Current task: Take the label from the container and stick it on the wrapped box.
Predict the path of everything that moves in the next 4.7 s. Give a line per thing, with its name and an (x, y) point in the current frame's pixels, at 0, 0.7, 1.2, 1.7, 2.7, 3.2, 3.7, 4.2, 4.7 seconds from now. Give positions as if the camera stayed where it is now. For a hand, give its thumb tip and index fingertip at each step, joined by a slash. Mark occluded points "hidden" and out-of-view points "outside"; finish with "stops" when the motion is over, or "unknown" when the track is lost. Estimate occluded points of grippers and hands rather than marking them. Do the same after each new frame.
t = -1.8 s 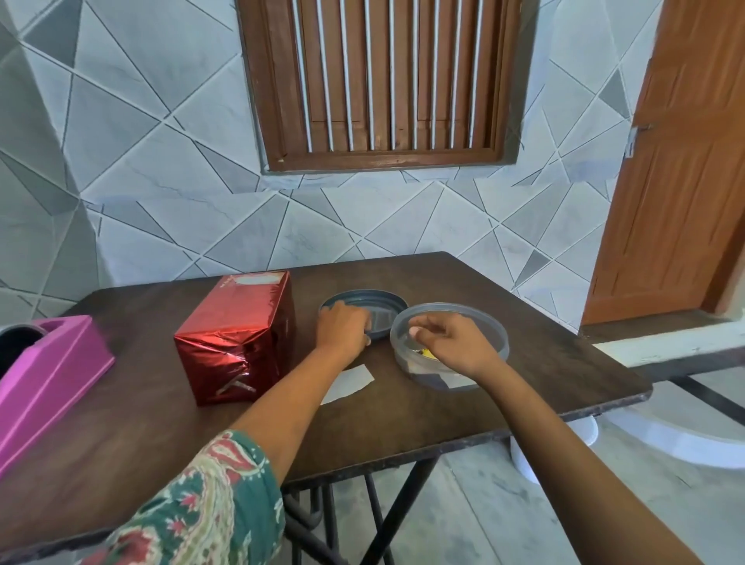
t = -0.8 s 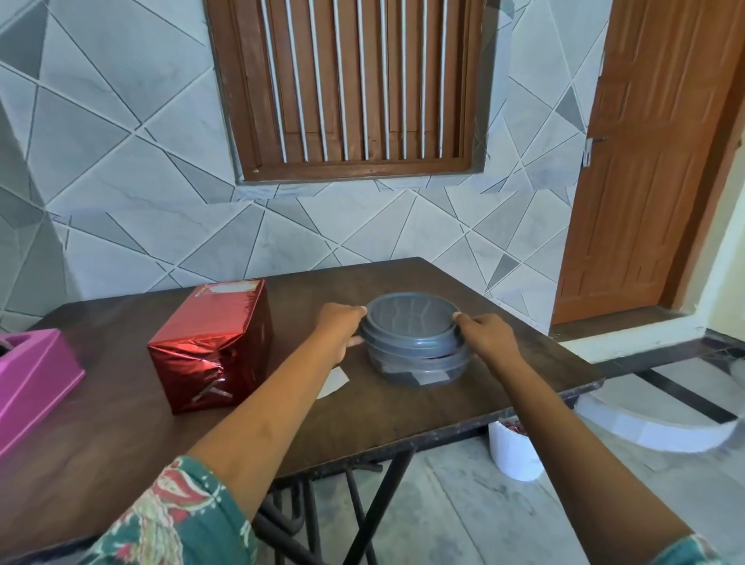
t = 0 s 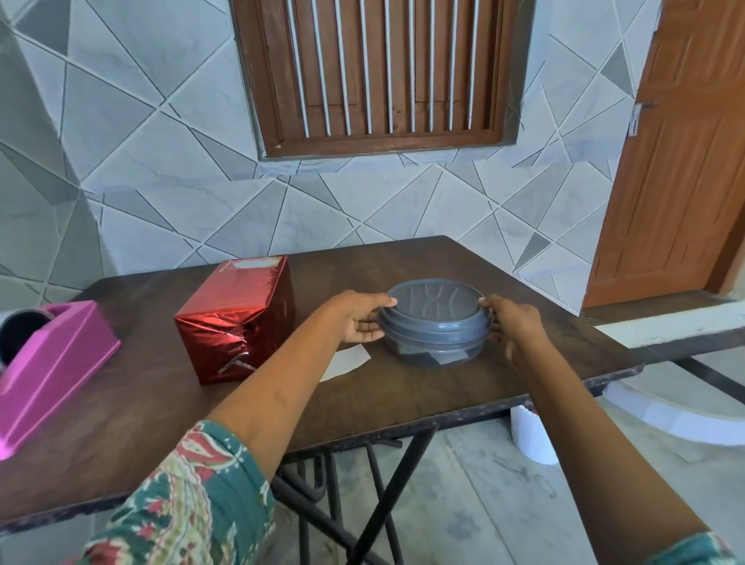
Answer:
round grey plastic lid: (434, 303) (433, 304) (413, 278) (422, 241) stops
round clear plastic container: (435, 340) (435, 340) (410, 307) (419, 260) (424, 252) stops
pink tape dispenser: (49, 367) (49, 367) (49, 367) (49, 367) (49, 367) (49, 367) (24, 374) (22, 362) (56, 330)
left hand: (399, 306)/(386, 311) (397, 293)/(393, 283) (382, 294)/(387, 276) (397, 259)/(399, 239) (334, 238)/(331, 211) (33, 297)/(23, 268) outside/(0, 345) outside/(4, 329) (25, 313)/(37, 300)
right hand: (479, 302)/(483, 308) (472, 293)/(488, 281) (415, 303)/(419, 276) (423, 258)/(428, 242) (363, 242)/(365, 223) (68, 305)/(87, 270) outside/(43, 337) outside/(34, 338) outside/(73, 327)

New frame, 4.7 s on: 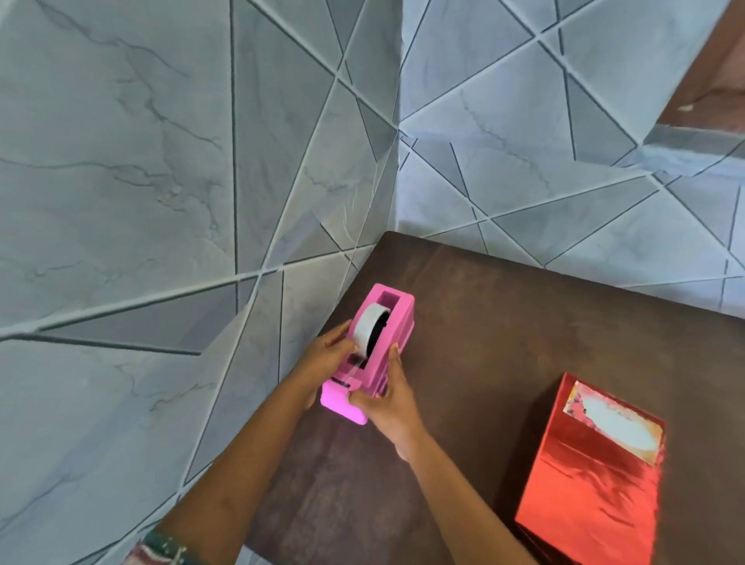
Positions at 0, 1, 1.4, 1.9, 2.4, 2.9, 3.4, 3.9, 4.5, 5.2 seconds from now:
pink tape dispenser: (369, 352) (357, 317) (357, 317) (357, 317) (357, 317) (357, 317) (357, 317) (357, 317) (357, 317) hidden
red foil-wrapped box: (594, 478) (594, 478) (594, 478) (600, 420) (588, 314) (564, 306) stops
left hand: (357, 346)/(363, 321) (492, 358)/(503, 345) (563, 446)/(539, 388) (595, 427)/(584, 401) (600, 306)/(584, 296) (571, 304)/(549, 283) outside/(679, 554) outside outside outside
right hand: (337, 401)/(379, 346) (538, 389)/(535, 363) (650, 531)/(686, 491) (663, 485)/(655, 440) (644, 340)/(639, 315) (657, 341)/(664, 327) outside outside outside outside

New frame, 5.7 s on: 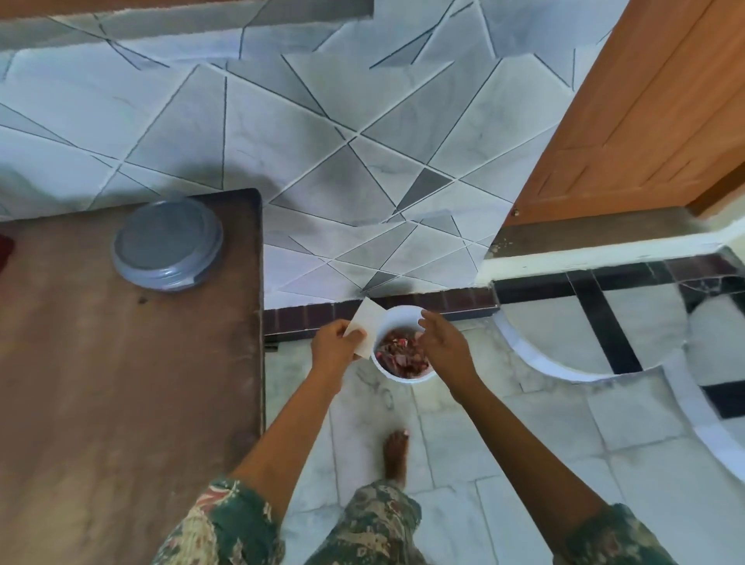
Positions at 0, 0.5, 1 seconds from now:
white paper slip: (365, 326) (398, 333) (399, 352)
left hand: (360, 335)/(361, 331) (397, 330)/(393, 330) (402, 351)/(397, 349)
right hand: (423, 334)/(421, 314) (434, 328)/(433, 319) (425, 342)/(423, 334)

